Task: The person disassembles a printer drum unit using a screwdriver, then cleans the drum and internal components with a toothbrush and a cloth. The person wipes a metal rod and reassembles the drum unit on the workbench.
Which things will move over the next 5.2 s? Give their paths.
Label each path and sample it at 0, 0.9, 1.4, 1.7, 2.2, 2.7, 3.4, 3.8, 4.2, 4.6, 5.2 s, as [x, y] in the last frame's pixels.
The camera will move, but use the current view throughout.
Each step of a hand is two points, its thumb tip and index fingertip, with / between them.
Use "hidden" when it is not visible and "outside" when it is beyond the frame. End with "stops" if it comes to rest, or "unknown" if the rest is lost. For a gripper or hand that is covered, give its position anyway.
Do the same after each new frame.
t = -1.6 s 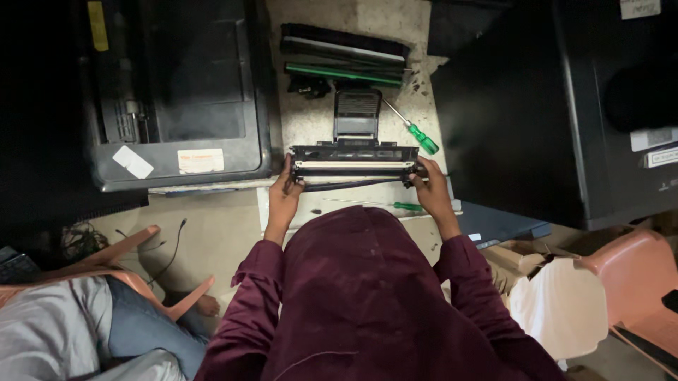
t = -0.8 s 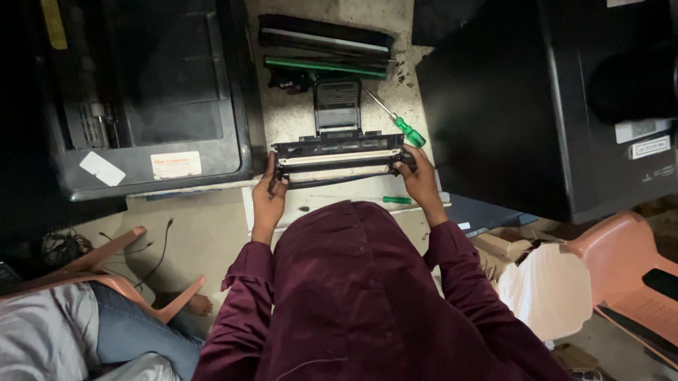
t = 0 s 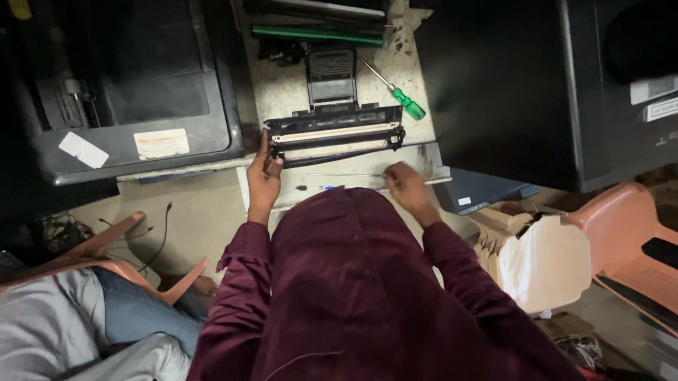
black Samsung toner cartridge unit: [335, 127] [336, 129] [336, 128] [336, 129] [334, 128] [352, 135] [320, 151] [347, 132] [350, 135] [364, 153] [364, 150]
white and blue toothbrush: [326, 188] [320, 200] [357, 189] [427, 159] [393, 136] [438, 157] [406, 331] [273, 284] [275, 290] [317, 278] [296, 261]
left hand: [280, 159]/[264, 129] [282, 162]/[267, 131] [281, 161]/[266, 132] [281, 162]/[267, 132] [292, 161]/[268, 130] [277, 182]/[232, 150] [335, 184]/[334, 156] [356, 172]/[364, 160] [363, 177]/[370, 164] [381, 186]/[379, 167] [383, 186]/[381, 166]
right hand: [388, 177]/[387, 171] [346, 189]/[340, 184] [368, 192]/[371, 183] [410, 151]/[417, 145] [399, 136]/[400, 128] [430, 139]/[436, 150] [482, 183]/[494, 177] [343, 219]/[338, 203] [351, 210]/[356, 198] [386, 175]/[395, 166] [353, 175]/[384, 162]

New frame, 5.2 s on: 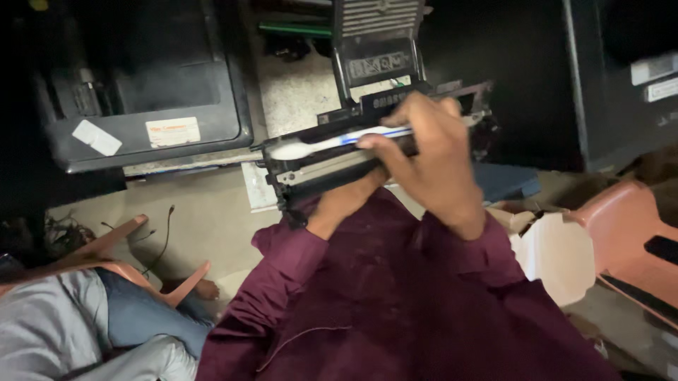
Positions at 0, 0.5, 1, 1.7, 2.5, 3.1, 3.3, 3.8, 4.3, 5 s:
black Samsung toner cartridge unit: [373, 132] [363, 133] [357, 138] [362, 134] [338, 133] [338, 130] [338, 127] [350, 131] [345, 128] [336, 128]
white and blue toothbrush: [341, 141] [349, 152] [381, 139] [335, 140] [378, 125] [385, 113] [395, 101] [389, 117] [370, 115] [376, 113]
left hand: [391, 166]/[389, 148] [383, 161]/[384, 149] [377, 163]/[374, 143] [379, 162]/[377, 143] [357, 156]/[355, 135] [358, 155]/[351, 126] [357, 156]/[352, 129] [362, 162]/[355, 134] [358, 160]/[352, 131] [351, 158]/[349, 127]
right hand: [366, 144]/[396, 133] [377, 146]/[404, 137] [390, 135]/[420, 125] [360, 144]/[394, 132] [394, 125]/[428, 120] [404, 111]/[430, 108] [412, 99]/[434, 98] [399, 115]/[421, 113] [390, 115]/[414, 114] [392, 114]/[418, 114]

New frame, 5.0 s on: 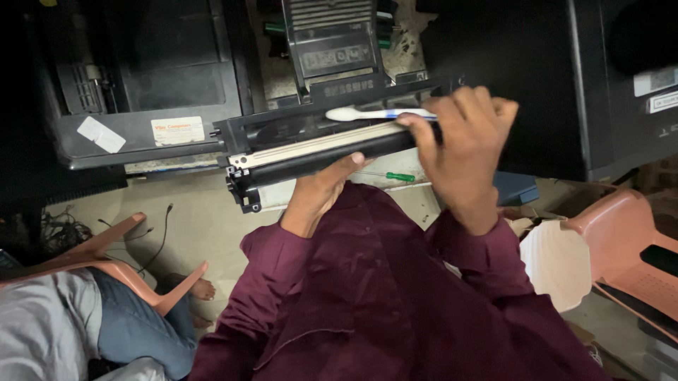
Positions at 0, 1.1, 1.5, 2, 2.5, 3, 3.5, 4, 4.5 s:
black Samsung toner cartridge unit: [344, 127] [345, 127] [339, 133] [339, 136] [330, 132] [340, 135] [338, 135] [332, 134] [341, 133]
white and blue toothbrush: [386, 113] [353, 179] [410, 117] [413, 115] [428, 108] [412, 113] [422, 112] [408, 116] [387, 138]
left hand: [359, 158]/[357, 127] [360, 160]/[353, 138] [356, 162]/[349, 135] [356, 166]/[347, 139] [350, 162]/[341, 135] [355, 166]/[349, 139] [355, 164]/[347, 138] [349, 159]/[343, 132] [354, 157]/[347, 139]
right hand: [402, 114]/[428, 115] [376, 174]/[387, 167] [430, 119]/[465, 119] [429, 117]/[462, 123] [446, 120]/[482, 123] [429, 120]/[464, 120] [430, 112]/[471, 115] [422, 124]/[458, 132] [401, 141]/[416, 150]

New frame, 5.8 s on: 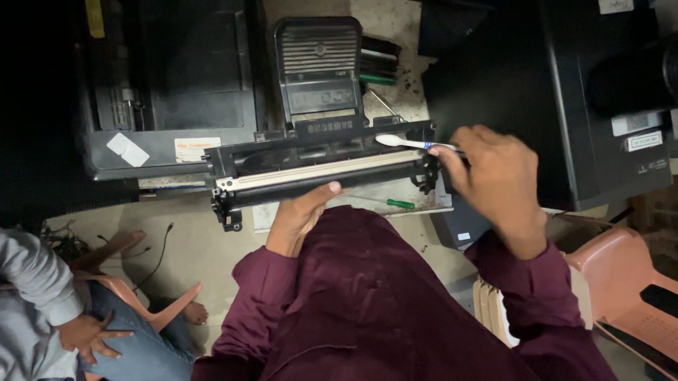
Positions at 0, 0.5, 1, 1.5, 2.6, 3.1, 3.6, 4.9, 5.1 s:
black Samsung toner cartridge unit: [322, 162] [326, 163] [330, 168] [359, 174] [346, 126] stops
white and blue toothbrush: [424, 145] [398, 185] [423, 157] [431, 176] [383, 130] [391, 130] [399, 130] stops
left hand: [335, 186]/[330, 160] [341, 186]/[335, 164] [339, 189]/[336, 168] [350, 194]/[350, 190] [326, 196]/[332, 193] [254, 291]/[251, 288] [297, 329]/[299, 333] [264, 343]/[260, 338] [259, 300]/[258, 291]
right hand: [432, 149]/[461, 153] [409, 179]/[417, 196] [437, 165]/[453, 166] [410, 183]/[412, 173] [391, 145]/[386, 127] [374, 152]/[371, 142] [343, 165]/[344, 153] [347, 239]/[347, 233] [385, 227]/[384, 223]

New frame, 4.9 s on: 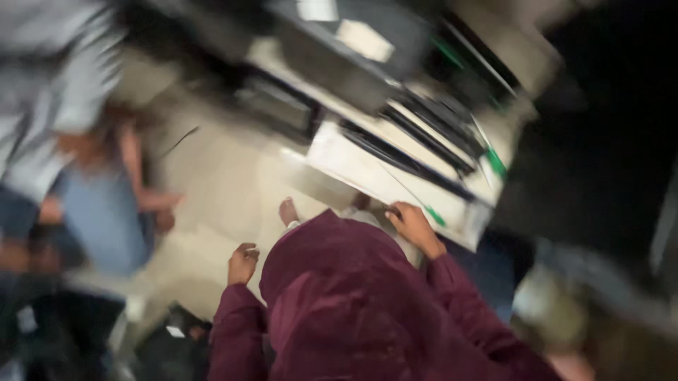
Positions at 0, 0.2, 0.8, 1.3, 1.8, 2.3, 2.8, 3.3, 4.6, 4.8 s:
blue checked cloth: hidden hidden hidden hidden hidden hidden outside [532, 323] outside outside
left hand: [258, 246]/[256, 239] [278, 209]/[281, 202] [323, 192]/[328, 190] [344, 193]/[348, 193] [333, 193]/[336, 190] [336, 183]/[338, 177] [351, 171]/[356, 162] [480, 294]/[521, 283] outside [419, 46]/outside
right hand: [387, 214]/[389, 209] [423, 228]/[423, 224] [400, 272]/[398, 273] [409, 272]/[406, 272] [602, 268]/[601, 264] [599, 233]/[603, 232] [677, 312]/outside [560, 328]/[588, 330] [465, 188]/[482, 170] [456, 163]/[492, 136]

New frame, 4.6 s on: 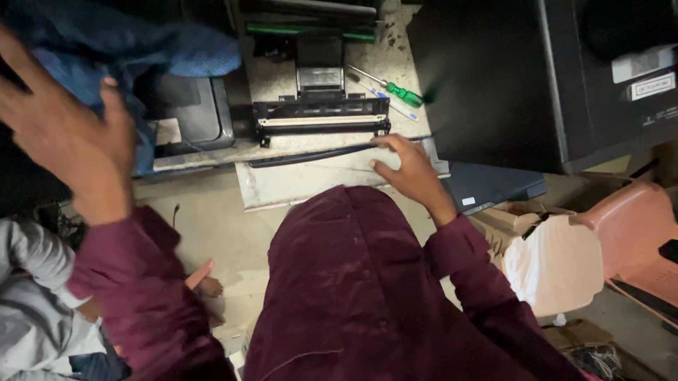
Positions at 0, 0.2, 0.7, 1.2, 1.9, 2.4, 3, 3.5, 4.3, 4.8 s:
black Samsung toner cartridge unit: [322, 116] [322, 116] [316, 116] [325, 158] [302, 176] [298, 170] [294, 175] [306, 178] [257, 154] [274, 160]
white and blue toothbrush: [387, 101] [387, 101] [387, 101] [383, 96] [380, 91] [401, 147] [389, 146] [378, 137] [443, 71] [380, 115]
blue checked cloth: [106, 58] [111, 72] stops
left hand: [104, 105]/[5, 48] [191, 127]/[151, 93] [304, 188]/[305, 170] [332, 177]/[338, 172] [303, 195]/[314, 185] [303, 184]/[305, 168] [306, 189]/[299, 167] [320, 193]/[316, 176] [264, 172]/[273, 155] [289, 171]/[282, 155]
right hand: [368, 165]/[369, 138] [351, 146]/[356, 102] [353, 140]/[349, 93] [366, 188]/[370, 132] [388, 105]/[392, 100] [425, 156]/[433, 155] [419, 154]/[431, 152] [409, 129]/[409, 124] [468, 89]/[487, 91] [421, 117]/[424, 110]

